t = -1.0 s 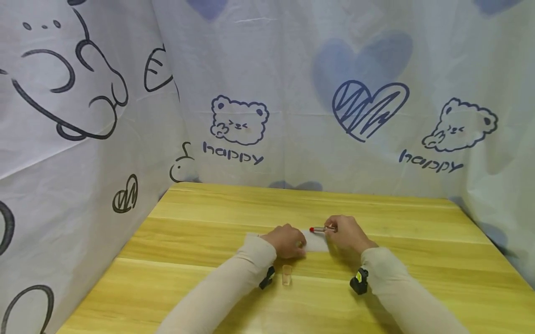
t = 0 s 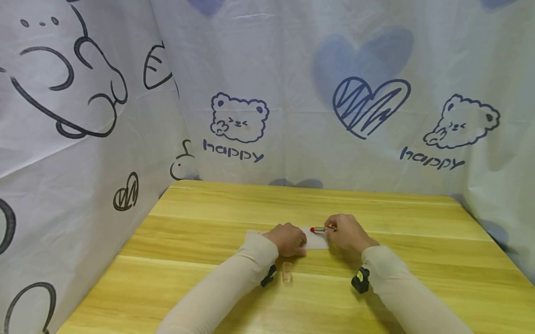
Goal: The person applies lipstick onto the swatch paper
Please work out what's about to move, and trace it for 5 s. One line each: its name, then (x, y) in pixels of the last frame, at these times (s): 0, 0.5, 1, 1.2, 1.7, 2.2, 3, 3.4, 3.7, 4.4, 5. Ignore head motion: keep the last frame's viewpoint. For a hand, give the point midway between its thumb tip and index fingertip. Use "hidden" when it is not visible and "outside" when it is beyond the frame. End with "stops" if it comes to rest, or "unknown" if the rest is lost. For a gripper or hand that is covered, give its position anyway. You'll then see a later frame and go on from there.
red lipstick in silver tube: (324, 229) (325, 232) (325, 236) (325, 237) (326, 241) (327, 242) (325, 232) (306, 226) (295, 226) stops
left hand: (303, 245) (303, 245) (303, 245) (302, 246) (303, 245) (303, 246) (300, 238) (297, 236) (291, 227) (282, 219) (283, 218)
right hand: (320, 226) (321, 229) (322, 232) (323, 233) (324, 237) (324, 238) (322, 228) (308, 225) (299, 223) (291, 226) (291, 224)

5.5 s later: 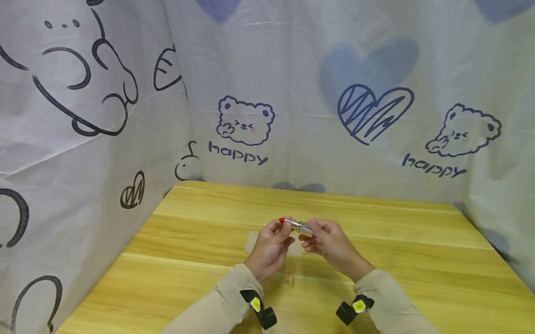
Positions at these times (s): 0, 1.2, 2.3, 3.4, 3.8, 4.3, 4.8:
red lipstick in silver tube: (298, 226) (301, 229) (310, 233) (319, 244) stops
clear lipstick cap: (289, 275) (289, 275) (289, 275) (289, 275) (290, 275) (287, 261) (285, 250)
left hand: (288, 218) (290, 221) (291, 232) (288, 269) (289, 273) (289, 261) (287, 252)
right hand: (300, 221) (298, 229) (308, 232) (316, 242) stops

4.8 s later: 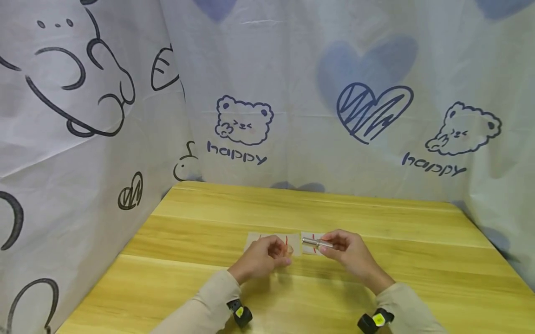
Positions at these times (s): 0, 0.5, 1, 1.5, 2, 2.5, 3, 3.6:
red lipstick in silver tube: (317, 242) (312, 245) (307, 248) (302, 249) (301, 250) (305, 253) (312, 250) (334, 238)
clear lipstick cap: (284, 250) (286, 249) (289, 249) (294, 249) (295, 250) (297, 251) (304, 243) (336, 231)
left hand: (286, 253) (289, 247) (290, 247) (292, 247) (292, 247) (293, 247) (287, 237) (263, 243)
right hand: (316, 241) (311, 243) (307, 245) (306, 243) (306, 244) (304, 250) (308, 247) (326, 237)

